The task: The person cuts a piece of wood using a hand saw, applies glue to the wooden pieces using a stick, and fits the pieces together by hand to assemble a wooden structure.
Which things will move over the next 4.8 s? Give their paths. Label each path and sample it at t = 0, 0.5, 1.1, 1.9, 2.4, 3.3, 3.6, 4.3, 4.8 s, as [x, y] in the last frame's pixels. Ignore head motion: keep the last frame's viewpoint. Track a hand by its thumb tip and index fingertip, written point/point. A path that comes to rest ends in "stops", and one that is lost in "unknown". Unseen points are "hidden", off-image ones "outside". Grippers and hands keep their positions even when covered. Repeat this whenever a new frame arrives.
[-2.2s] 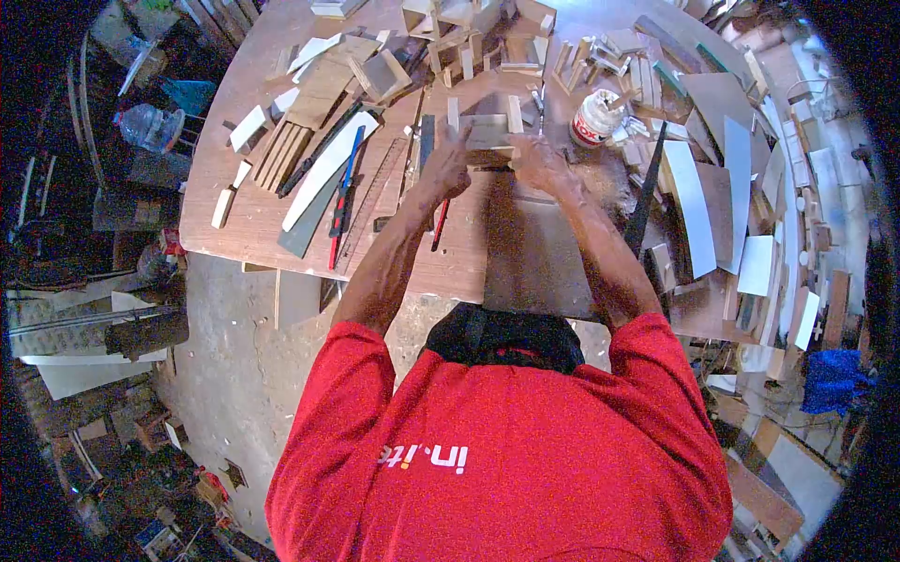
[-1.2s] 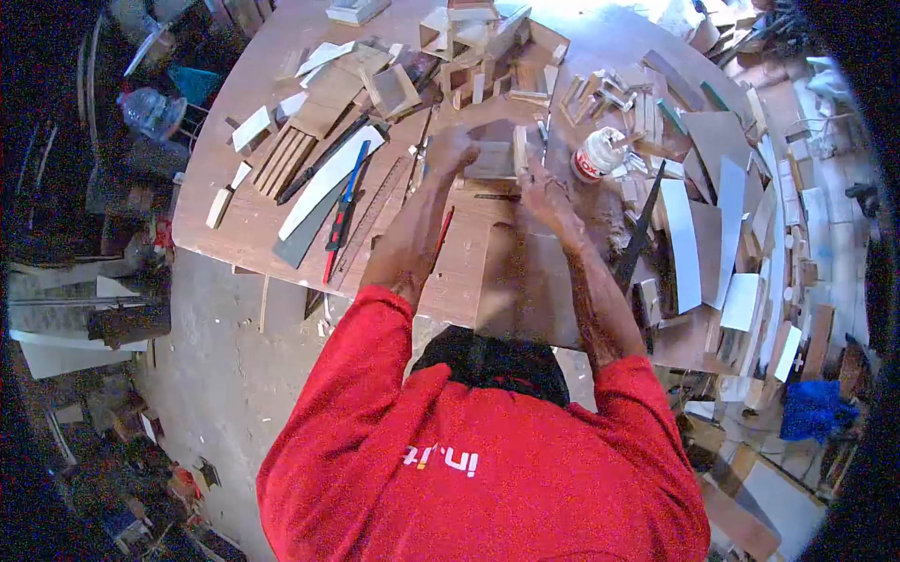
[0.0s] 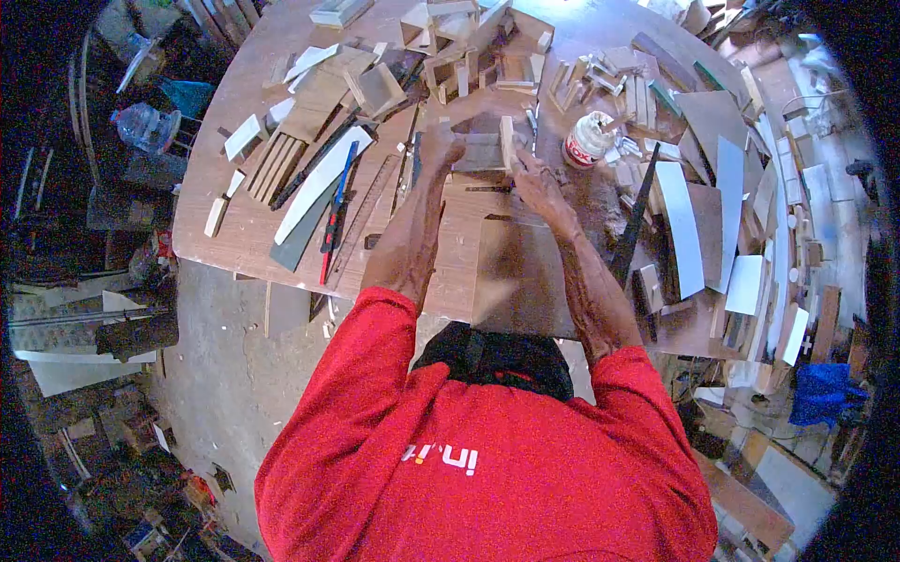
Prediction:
left hand: [459, 140]/[452, 139] [467, 132]/[461, 134] [446, 175]/[439, 168] [446, 188]/[430, 152] [442, 186]/[415, 149] [442, 183]/[418, 152] [448, 178]/[423, 147] [441, 186]/[433, 168] [445, 190]/[434, 167]
right hand: [517, 173]/[514, 165] [520, 168]/[522, 146] [512, 184]/[518, 173] [509, 178]/[520, 128] [504, 184]/[520, 115] [513, 133]/[529, 112] [512, 172]/[529, 123] [488, 175]/[494, 172] [487, 172]/[493, 170]

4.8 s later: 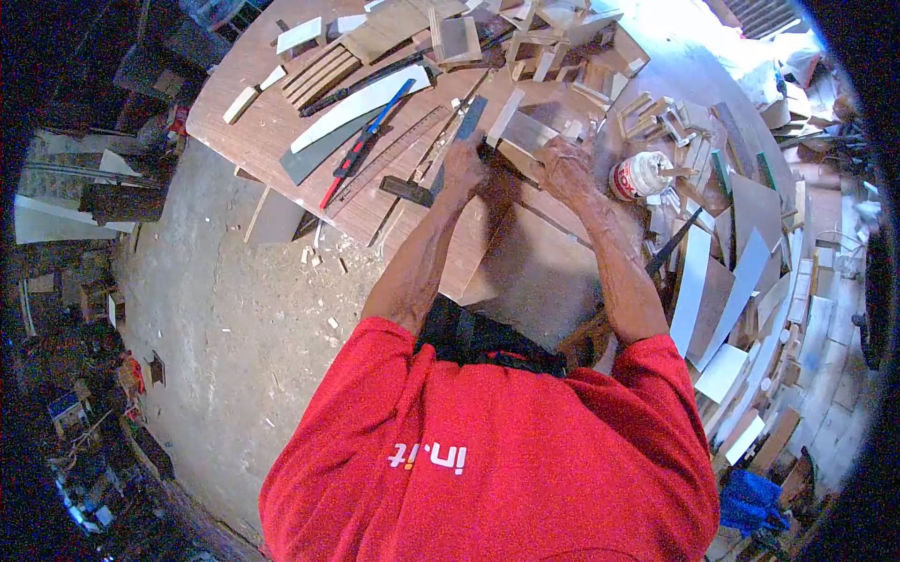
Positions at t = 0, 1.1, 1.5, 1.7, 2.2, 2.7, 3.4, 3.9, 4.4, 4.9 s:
left hand: [484, 162]/[482, 136] [484, 159]/[483, 136] [486, 159]/[483, 133] [490, 158]/[485, 136] [505, 165]/[494, 139] [495, 165]/[491, 138] [488, 158]/[488, 135] [482, 160]/[491, 138] [489, 160]/[490, 140] [503, 161]/[499, 144]
right hand: [535, 162]/[541, 162] [543, 170]/[538, 155] [566, 161]/[557, 140] [560, 166]/[552, 135] [555, 200]/[564, 184] [536, 184]/[555, 190] [540, 184]/[556, 183] stops

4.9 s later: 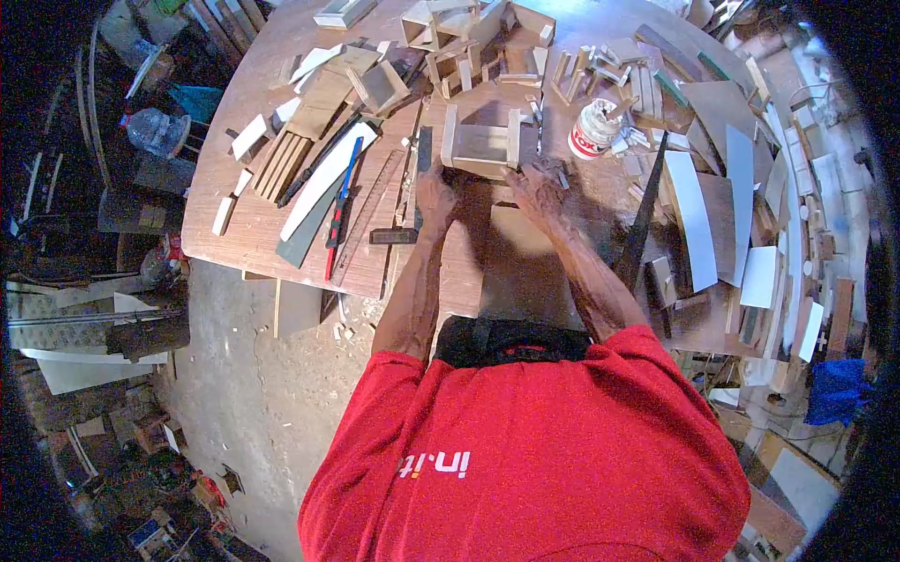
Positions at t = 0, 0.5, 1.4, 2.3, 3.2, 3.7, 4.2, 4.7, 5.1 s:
small U-shaped wooden assembly: [481, 145] [480, 144] [478, 145] [479, 145] [490, 144] [480, 146] [501, 143] [496, 142] [492, 143]
left hand: [463, 174]/[453, 161] [453, 178]/[452, 160] [448, 188]/[445, 161] [455, 189]/[441, 156] [444, 156]/[431, 151] [446, 150]/[438, 150] [453, 137]/[448, 145] [467, 148]/[455, 148] [467, 149]/[459, 149]
right hand: [506, 174]/[523, 177] [508, 179]/[519, 174] [503, 188]/[506, 181] [511, 187]/[503, 170] [539, 173]/[537, 165] [496, 125]/[497, 108] [503, 131]/[507, 130] [486, 139]/[494, 140] [485, 142]/[496, 139]

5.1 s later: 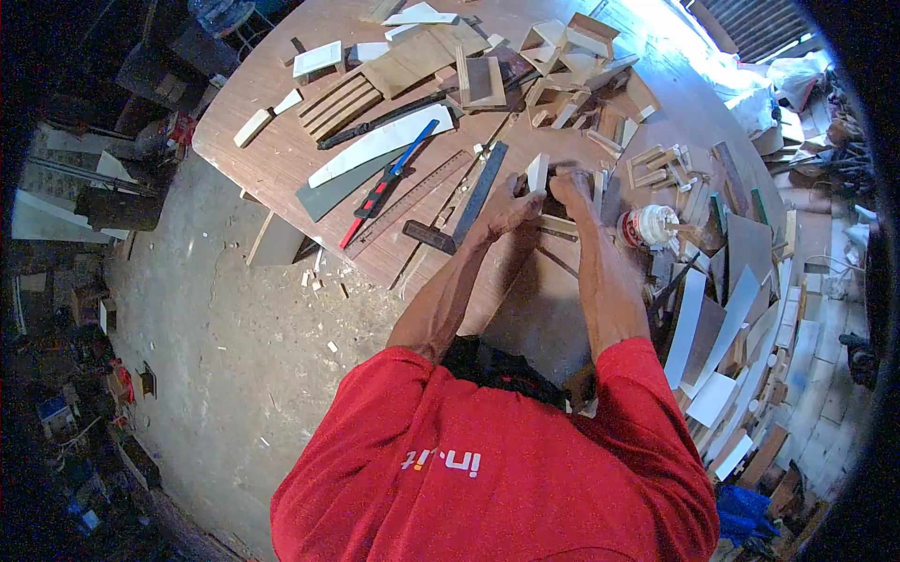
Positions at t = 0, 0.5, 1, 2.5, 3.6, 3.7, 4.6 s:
small thin plywood panel: hidden hidden hidden hidden [549, 229] [549, 229] [597, 273]
left hand: [541, 194]/[530, 186] [543, 192]/[537, 191] [536, 197]/[536, 189] [546, 199]/[526, 187] [536, 199]/[530, 200] [537, 200]/[531, 200] [587, 276]/[590, 264]
right hand: [552, 189]/[562, 190] [582, 184]/[581, 176] [605, 260]/[600, 259] [597, 248]/[603, 230] [576, 235]/[577, 223] [576, 237]/[576, 224] [650, 284]/[655, 276]

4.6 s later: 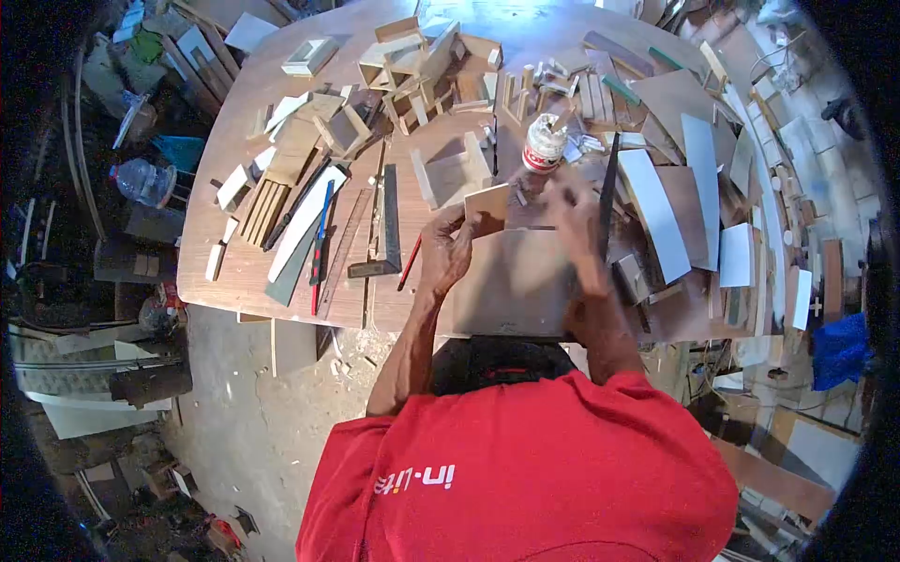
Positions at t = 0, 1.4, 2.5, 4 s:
small thin plywood panel: [487, 208] [523, 175] [523, 180] [517, 187]
wooden glue stick: [562, 119] [597, 158] [607, 159] [583, 164]
left hand: [476, 216]/[478, 205] [514, 183]/[516, 168] [510, 188]/[511, 176] [503, 184]/[515, 186]
right hand: [551, 185]/[558, 175] [662, 165]/[648, 157] [668, 164]/[657, 156] [642, 177]/[629, 169]

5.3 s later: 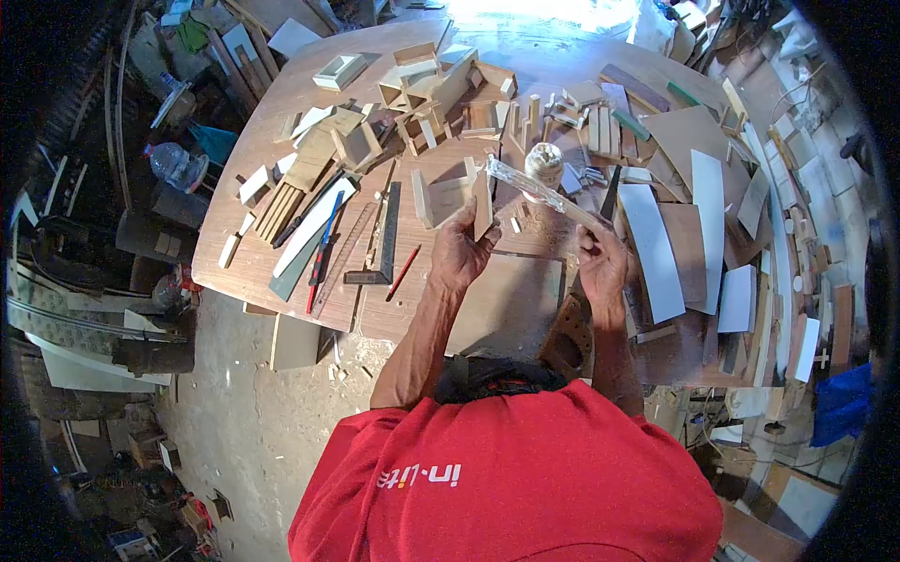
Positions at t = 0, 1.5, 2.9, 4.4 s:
small thin plywood panel: [482, 204] [460, 194] [460, 196] [466, 200]
wooden glue stick: [547, 195] [526, 203] [518, 200] [519, 205]
left hand: [468, 199]/[484, 201] [444, 195]/[459, 188] [443, 195]/[459, 186] [451, 198]/[464, 197]
right hand: [604, 229]/[593, 215] [583, 239]/[576, 228] [562, 226]/[551, 222] [573, 236]/[565, 225]

